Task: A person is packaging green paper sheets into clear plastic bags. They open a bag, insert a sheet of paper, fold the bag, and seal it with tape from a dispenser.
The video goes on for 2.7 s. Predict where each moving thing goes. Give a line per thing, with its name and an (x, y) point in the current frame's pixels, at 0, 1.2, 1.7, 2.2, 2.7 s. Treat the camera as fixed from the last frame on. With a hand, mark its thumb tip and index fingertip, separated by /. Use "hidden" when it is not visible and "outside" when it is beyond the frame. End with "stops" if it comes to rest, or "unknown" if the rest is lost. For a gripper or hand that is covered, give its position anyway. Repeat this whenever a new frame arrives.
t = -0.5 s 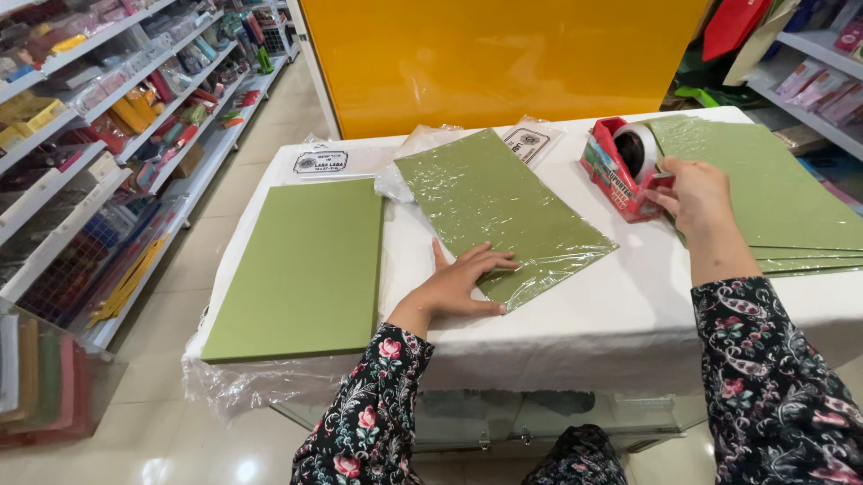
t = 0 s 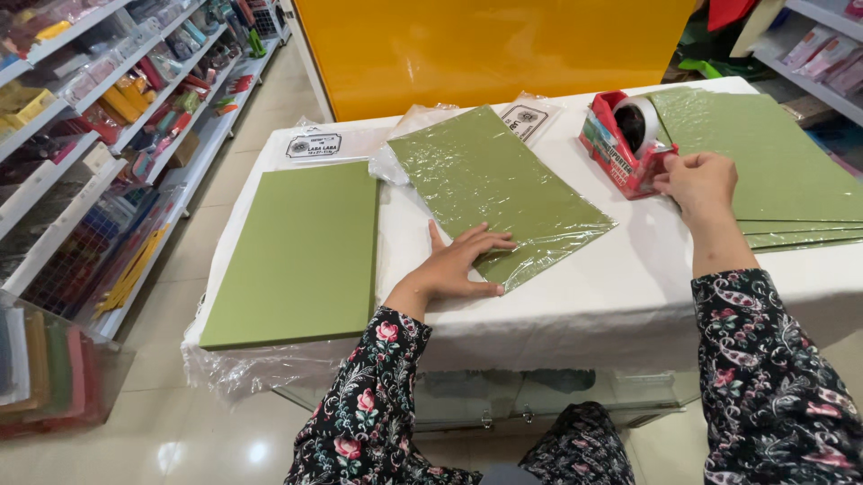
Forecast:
left hand: (505, 292)/(514, 248) (503, 293)/(501, 239) (504, 297)/(504, 240) (504, 295)/(515, 281) (505, 293)/(516, 281)
right hand: (668, 157)/(668, 167) (517, 273)/(477, 231) (514, 282)/(495, 218) (565, 224)/(586, 197) (591, 202)/(603, 193)

